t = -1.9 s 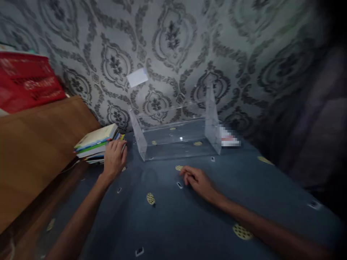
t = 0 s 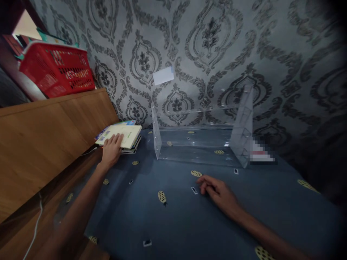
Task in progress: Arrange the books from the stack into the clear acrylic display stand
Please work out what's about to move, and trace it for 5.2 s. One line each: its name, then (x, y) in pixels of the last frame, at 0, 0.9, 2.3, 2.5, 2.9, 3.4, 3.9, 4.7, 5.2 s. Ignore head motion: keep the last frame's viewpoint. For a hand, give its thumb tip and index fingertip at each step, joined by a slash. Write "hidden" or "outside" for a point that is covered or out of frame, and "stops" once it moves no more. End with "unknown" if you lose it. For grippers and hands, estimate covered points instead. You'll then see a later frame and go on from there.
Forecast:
cream and green illustrated book: (120, 135) (145, 190) (192, 190) (193, 195) (195, 200) (197, 198) (205, 200) (206, 198) (204, 196)
left hand: (120, 146)/(123, 135) (135, 184)/(132, 173) (98, 168)/(99, 165) unknown
right hand: (205, 187)/(197, 185) (203, 189)/(195, 187) (212, 181)/(207, 178) (211, 181)/(205, 177) (239, 192)/(233, 180) (317, 231)/(302, 209) (226, 199)/(218, 183) (220, 196)/(212, 183) (222, 194)/(214, 182)

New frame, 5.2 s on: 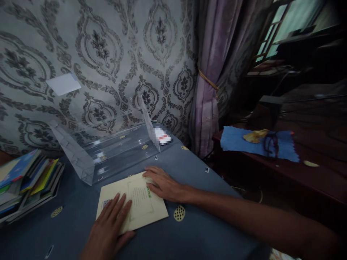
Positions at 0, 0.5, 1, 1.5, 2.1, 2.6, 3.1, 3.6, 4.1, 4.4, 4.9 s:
cream and green illustrated book: (131, 201) (130, 197) (134, 202) (133, 203) (115, 181) (131, 200) (135, 204) (137, 200) (137, 203) stops
left hand: (132, 228)/(132, 201) (126, 223)/(131, 207) (138, 226)/(135, 215) (127, 228)/(130, 226) (83, 191)/(86, 205) (113, 195)/(113, 204) (114, 198)/(110, 213) (117, 194)/(119, 183) stops
right hand: (148, 184)/(142, 177) (148, 181)/(143, 177) (148, 178)/(144, 177) (145, 175)/(144, 178) (151, 177)/(140, 176) (147, 178)/(149, 186) (152, 176)/(148, 177) (128, 189)/(122, 181) (145, 176)/(141, 169) (145, 189)/(140, 168) (157, 219)/(137, 173)

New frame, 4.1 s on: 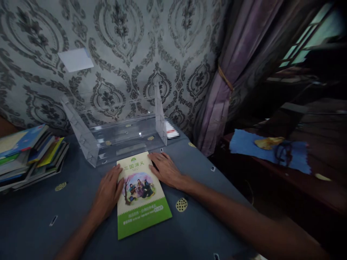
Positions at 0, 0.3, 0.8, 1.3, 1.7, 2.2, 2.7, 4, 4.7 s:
left hand: (122, 179)/(124, 169) (122, 179)/(123, 169) (122, 179)/(123, 169) (122, 179)/(123, 169) (122, 179)/(123, 169) (122, 179)/(122, 170) (122, 179)/(122, 170) (112, 177)/(115, 171) (118, 175)/(120, 167)
right hand: (150, 166)/(146, 159) (149, 178)/(146, 158) (161, 206)/(143, 162) (160, 206)/(143, 162) (160, 206)/(144, 163) (154, 193)/(144, 162) (150, 181)/(145, 161) (150, 177)/(142, 163) (147, 179)/(142, 167)

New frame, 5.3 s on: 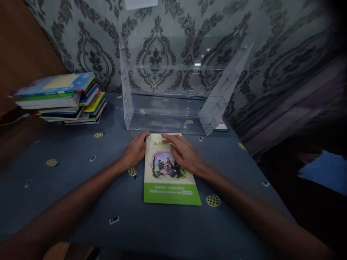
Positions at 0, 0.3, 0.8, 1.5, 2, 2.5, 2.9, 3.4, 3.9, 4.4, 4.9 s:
cream and green illustrated book: (169, 165) (168, 165) (170, 168) (173, 172) stops
right hand: (173, 147)/(161, 136) (180, 145)/(173, 136) (181, 145)/(176, 136) (163, 146)/(150, 137) (190, 145)/(180, 136) (201, 166)/(187, 155) (208, 207)/(190, 197) (179, 221)/(161, 215) (187, 203)/(168, 198) (171, 172)/(159, 167) (185, 155)/(172, 147)

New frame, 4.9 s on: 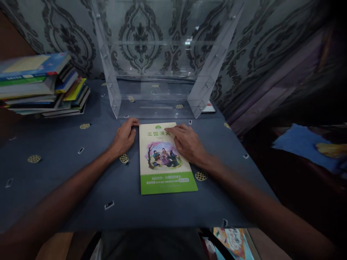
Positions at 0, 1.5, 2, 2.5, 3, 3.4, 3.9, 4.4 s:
left hand: (134, 130)/(139, 123) (134, 130)/(141, 124) (134, 131)/(140, 125) (135, 135)/(140, 128) (136, 137)/(141, 125) (136, 137)/(140, 125) stops
right hand: (175, 138)/(163, 131) (181, 128)/(172, 124) (184, 144)/(178, 134) (183, 192)/(179, 178) (184, 192)/(180, 178) (186, 191)/(179, 174) (179, 148)/(175, 136) (176, 130)/(170, 123)

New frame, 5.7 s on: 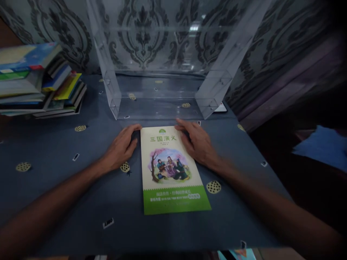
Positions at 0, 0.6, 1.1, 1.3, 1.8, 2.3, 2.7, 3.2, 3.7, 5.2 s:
cream and green illustrated book: (169, 165) (170, 165) (171, 165) (166, 168) (158, 176) (167, 177) (166, 179) (160, 174) (159, 176) (152, 178)
left hand: (136, 139)/(143, 128) (138, 139)/(143, 128) (144, 140)/(147, 129) (146, 138)/(150, 127) (162, 139)/(172, 132) (187, 157)/(205, 150) (186, 163)/(205, 158) (161, 219)/(184, 196) (159, 205)/(177, 190) (116, 223)/(126, 216)
right hand: (183, 132)/(175, 118) (187, 148)/(179, 138) (184, 137)/(178, 128) (187, 134)/(180, 128) (194, 131)/(185, 129) (200, 129)/(192, 136) (200, 138)/(196, 149) (193, 144)/(183, 142) (188, 186)/(173, 178) (176, 247)/(164, 245)

